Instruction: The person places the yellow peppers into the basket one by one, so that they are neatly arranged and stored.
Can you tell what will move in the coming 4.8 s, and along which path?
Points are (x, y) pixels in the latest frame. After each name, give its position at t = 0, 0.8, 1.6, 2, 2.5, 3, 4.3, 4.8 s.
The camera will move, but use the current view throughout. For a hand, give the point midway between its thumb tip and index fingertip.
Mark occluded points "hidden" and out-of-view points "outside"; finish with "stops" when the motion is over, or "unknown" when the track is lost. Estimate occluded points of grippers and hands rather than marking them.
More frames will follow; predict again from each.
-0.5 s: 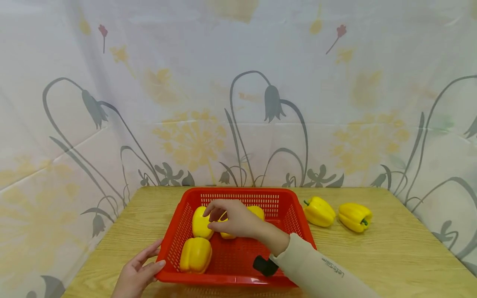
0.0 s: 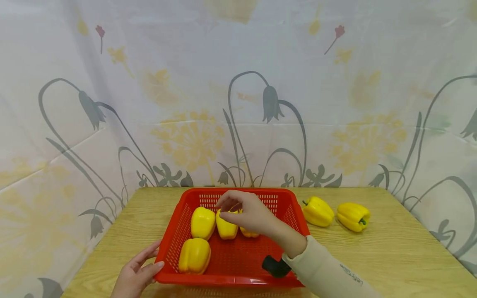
right hand: (221, 212) (249, 203) (269, 201) (284, 202) (298, 205) (313, 208) (325, 208) (319, 203)

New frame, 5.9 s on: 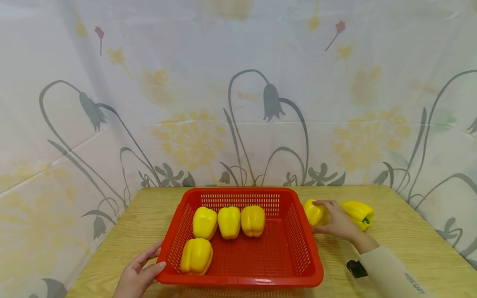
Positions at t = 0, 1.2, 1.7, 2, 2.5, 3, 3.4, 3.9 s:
yellow bell pepper: (316, 214) (320, 206) (320, 200) (320, 197) (313, 193) (299, 192) (282, 194) (260, 198)
right hand: (313, 215) (318, 206) (319, 202) (320, 199) (315, 196) (301, 194) (284, 197) (263, 201)

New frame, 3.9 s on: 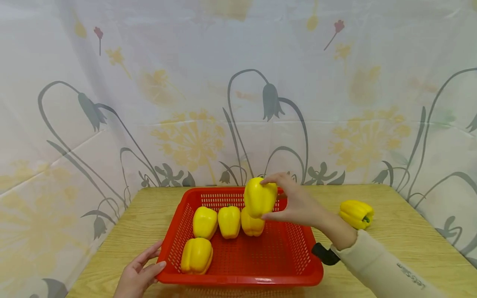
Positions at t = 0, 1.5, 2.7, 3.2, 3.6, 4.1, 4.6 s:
yellow bell pepper: (260, 198) (230, 240) (226, 257) stops
right hand: (263, 201) (228, 239) (230, 245) (233, 232) (237, 219) (249, 210) (263, 205)

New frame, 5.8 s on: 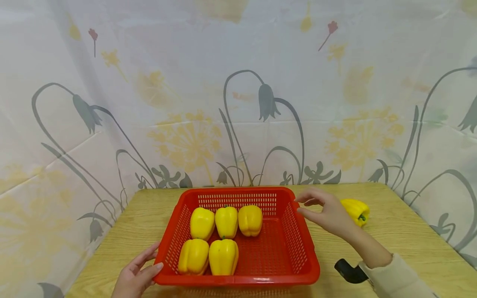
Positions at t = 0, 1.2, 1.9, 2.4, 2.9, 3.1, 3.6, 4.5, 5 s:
yellow bell pepper: (355, 212) (355, 212) (351, 213) (351, 214) (350, 219) (350, 220) (345, 223) (344, 218) (340, 210)
right hand: (298, 205) (330, 212) (348, 207) (354, 208) (357, 208) (356, 209) (341, 221) (341, 216) (339, 208)

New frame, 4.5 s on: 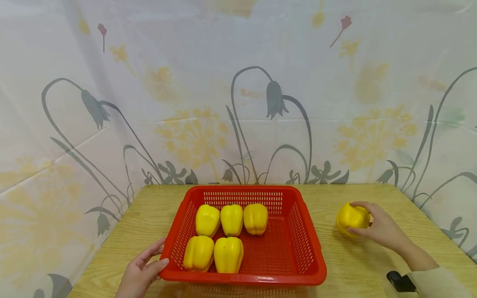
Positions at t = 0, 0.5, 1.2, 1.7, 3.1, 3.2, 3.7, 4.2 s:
yellow bell pepper: (353, 219) (349, 211) (327, 204) (308, 206) (248, 227) (248, 231) (254, 245) (255, 251)
right hand: (348, 217) (347, 208) (326, 203) (306, 207) (249, 230) (249, 232) (252, 243) (257, 246)

